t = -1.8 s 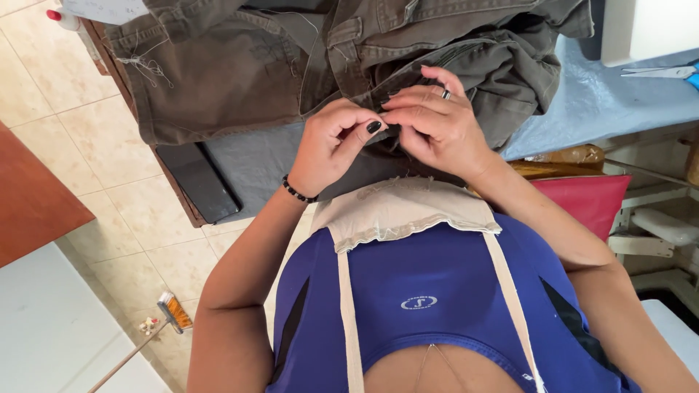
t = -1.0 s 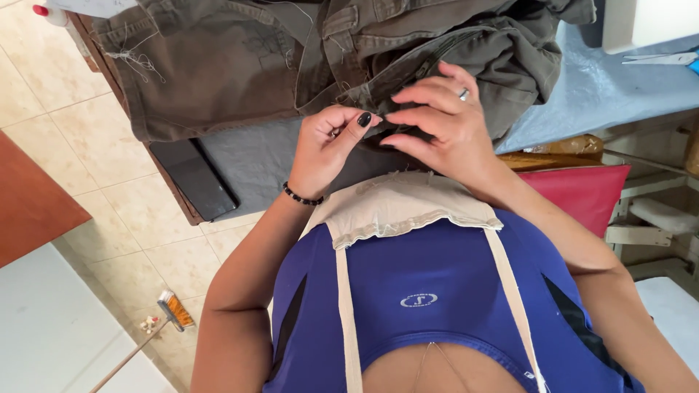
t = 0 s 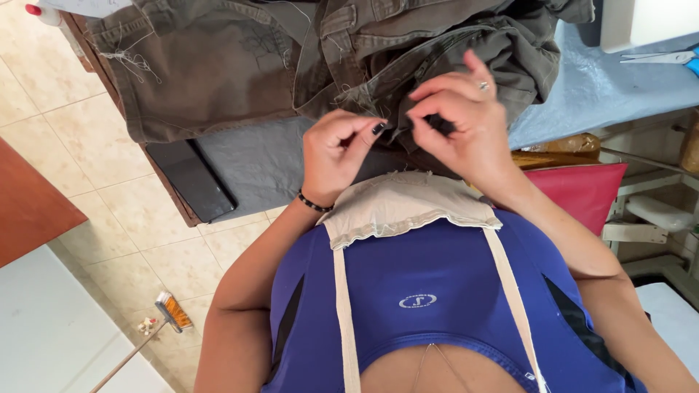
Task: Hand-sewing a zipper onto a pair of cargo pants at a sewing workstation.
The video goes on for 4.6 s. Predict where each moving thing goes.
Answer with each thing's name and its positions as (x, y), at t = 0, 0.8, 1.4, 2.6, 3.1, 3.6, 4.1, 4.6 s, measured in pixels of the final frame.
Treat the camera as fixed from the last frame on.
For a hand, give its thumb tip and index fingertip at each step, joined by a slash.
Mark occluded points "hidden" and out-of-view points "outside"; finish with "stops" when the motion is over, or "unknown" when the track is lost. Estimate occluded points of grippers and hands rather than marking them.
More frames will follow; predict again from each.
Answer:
sewing needle with pale thread: (396, 121) (385, 125) (384, 123) (410, 95) (380, 87) (376, 104) (368, 101) (363, 110)
left hand: (378, 124)/(382, 124) (375, 122)/(379, 120) (377, 123)/(381, 124) (327, 130)/(330, 133) (328, 105)/(335, 111) (345, 118)/(340, 103) (345, 109)/(333, 130) (337, 122)/(343, 122)
right hand: (409, 114)/(415, 116) (388, 121)/(393, 122) (382, 128)/(388, 121) (497, 66)/(499, 73) (433, 70)/(434, 70) (406, 92)/(409, 87) (390, 87)/(412, 101) (397, 115)/(407, 116)

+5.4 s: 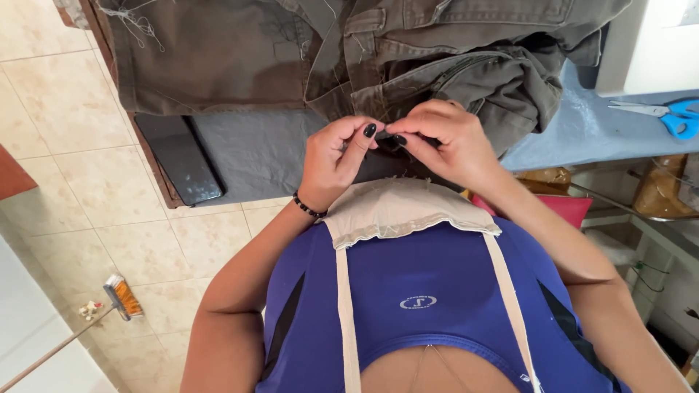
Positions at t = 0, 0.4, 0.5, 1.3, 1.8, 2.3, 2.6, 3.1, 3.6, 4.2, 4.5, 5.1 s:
blue-handled scissors: (663, 111) (663, 111) (663, 111) (663, 111) (663, 111) (663, 111) (663, 111) (663, 111) (663, 111) (649, 122) (561, 214) (453, 119)
sewing needle with pale thread: (383, 130) (382, 122) (386, 128) (402, 133) (401, 99) (391, 77) (382, 91) (405, 132) (390, 101) (383, 118) (381, 119) (368, 113)
left hand: (370, 126)/(381, 124) (375, 130)/(382, 129) (376, 130)/(384, 131) (385, 127)/(390, 126) (329, 116)/(337, 121) (349, 98)/(352, 104) (344, 110)/(348, 115) (389, 155)/(394, 169) (386, 112)/(393, 113) (373, 124)/(382, 119) (373, 129)/(379, 123) (358, 115)/(366, 113)
right hand: (401, 133)/(393, 129) (400, 127)/(385, 116) (399, 127)/(384, 111) (420, 139)/(420, 136) (489, 64)/(494, 72) (411, 93)/(436, 108) (410, 105)/(431, 111) (410, 150)/(405, 150) (644, 150)/(638, 130) (661, 152)/(674, 123) (534, 244)/(527, 214) (483, 137)/(467, 109)

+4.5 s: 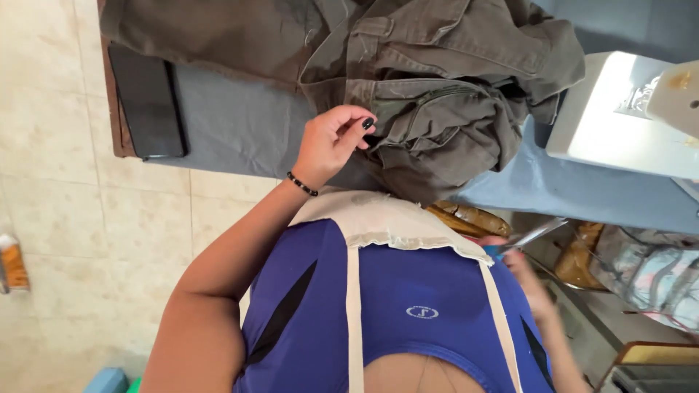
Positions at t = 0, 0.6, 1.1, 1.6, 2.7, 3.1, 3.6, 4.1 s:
blue-handled scissors: (507, 248) (435, 138) (436, 127) (438, 123) (541, 185) (513, 184) (472, 181) (390, 128)
sewing needle with pale thread: (375, 117) (363, 108) (370, 108) (369, 106) hidden hidden hidden hidden
left hand: (365, 124)/(371, 121) (355, 107)/(361, 108) (359, 108)/(364, 106) (359, 107)/(366, 105) (359, 116)/(358, 87) (371, 109)/(374, 87) (368, 110)/(375, 92) (371, 109)/(375, 93)
right hand: (480, 271)/(478, 243) (457, 160)/(451, 130) (462, 145)/(449, 117) (463, 138)/(450, 111) (539, 220)/(544, 196) (536, 173)/(551, 175) (469, 190)/(462, 178) (396, 133)/(395, 143)

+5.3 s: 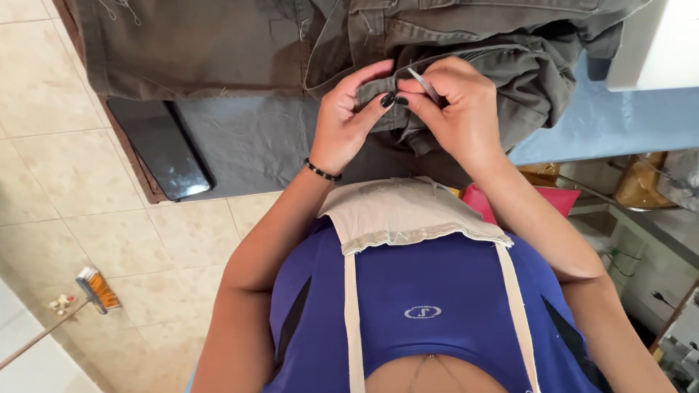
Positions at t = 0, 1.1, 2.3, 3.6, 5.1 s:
olive-brown cargo pants: (371, 44) (377, 40) (376, 41) (380, 32) (385, 29)
blue-handled scissors: (430, 91) hidden (411, 117) (539, 67) hidden
left hand: (389, 97)/(388, 65) (387, 106)/(386, 83) (388, 98)/(388, 87) (394, 104)/(398, 97) (392, 104)/(390, 90)
right hand: (402, 92)/(404, 87) (563, 155)/(548, 138) (429, 125)/(430, 135) (523, 61)/(522, 85) unknown

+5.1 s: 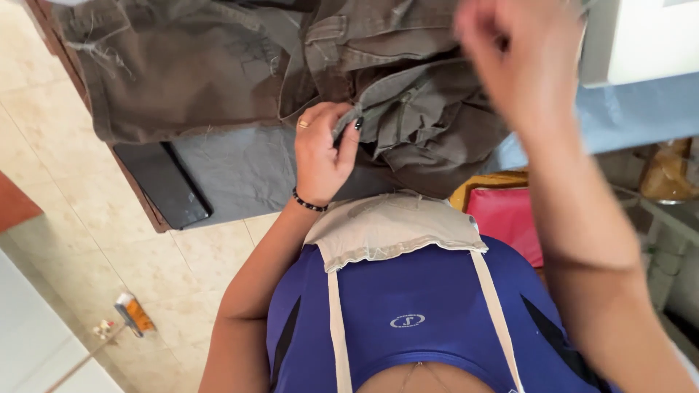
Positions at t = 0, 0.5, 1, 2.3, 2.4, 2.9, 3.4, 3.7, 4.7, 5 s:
olive-brown cargo pants: (333, 60) (328, 57) (327, 58) (331, 60) (328, 60) (329, 60) (331, 55) (330, 57) (349, 64) (348, 63)
left hand: (354, 125)/(350, 112) (358, 126)/(358, 113) (351, 120)/(348, 109) (382, 98)/(372, 98) (376, 95)/(368, 103) (379, 100)/(374, 96) (373, 99)/(368, 100) (363, 90)/(369, 86) (416, 112)/(431, 77) (417, 119)/(434, 87)

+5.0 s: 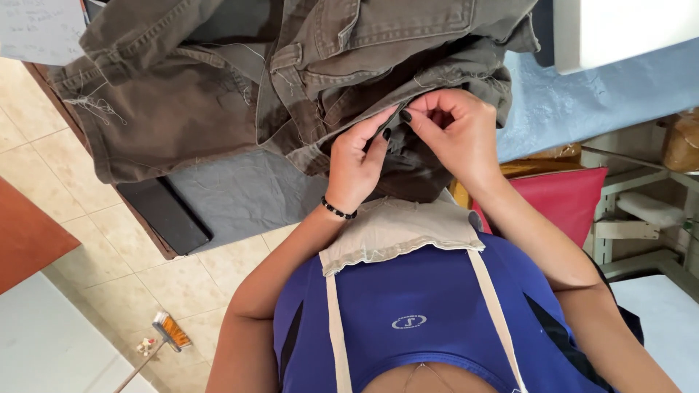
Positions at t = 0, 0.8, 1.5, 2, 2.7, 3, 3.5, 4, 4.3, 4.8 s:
left hand: (382, 133)/(393, 102) (390, 133)/(395, 118) (396, 135)/(397, 119) (398, 121)/(397, 111) (383, 128)/(393, 113) (384, 131)/(393, 114) (383, 131)/(392, 110) (386, 135)/(395, 113) (384, 134)/(394, 112) (388, 124)/(389, 105)
right hand: (410, 114)/(415, 109) (394, 109)/(410, 89) (414, 93)/(424, 89) (408, 92)/(417, 96) (413, 116)/(421, 100) (415, 107)/(424, 106) (403, 130)/(408, 131) (402, 124)/(414, 119) (395, 132)/(404, 133) (432, 115)/(429, 107)

